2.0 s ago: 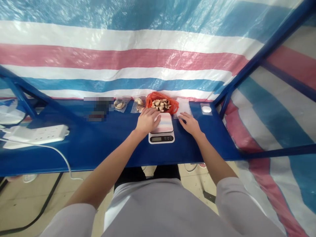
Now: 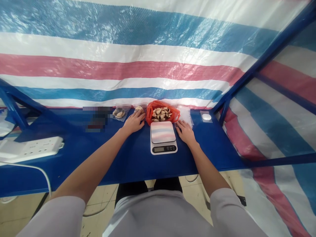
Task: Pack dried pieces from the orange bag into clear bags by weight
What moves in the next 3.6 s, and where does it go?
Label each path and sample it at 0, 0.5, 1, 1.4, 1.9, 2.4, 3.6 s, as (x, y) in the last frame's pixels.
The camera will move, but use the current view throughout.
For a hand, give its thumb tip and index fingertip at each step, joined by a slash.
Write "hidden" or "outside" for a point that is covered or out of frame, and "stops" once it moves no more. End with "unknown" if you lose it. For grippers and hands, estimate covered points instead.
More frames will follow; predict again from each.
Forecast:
small clear bag of dried pieces: (139, 110) (139, 110) (136, 113) (142, 117) (151, 124) (151, 125) (150, 129)
left hand: (144, 121)/(146, 114) (143, 119)/(145, 117) (138, 115)/(138, 112) (141, 117)/(139, 114) (143, 123)/(142, 121) (142, 123)/(140, 120) (156, 120)/(154, 122)
right hand: (177, 127)/(175, 123) (177, 128)/(175, 123) (179, 127)/(177, 122) (172, 122)/(169, 117) (161, 116)/(159, 113) (159, 118)/(160, 116) (159, 115)/(157, 113)

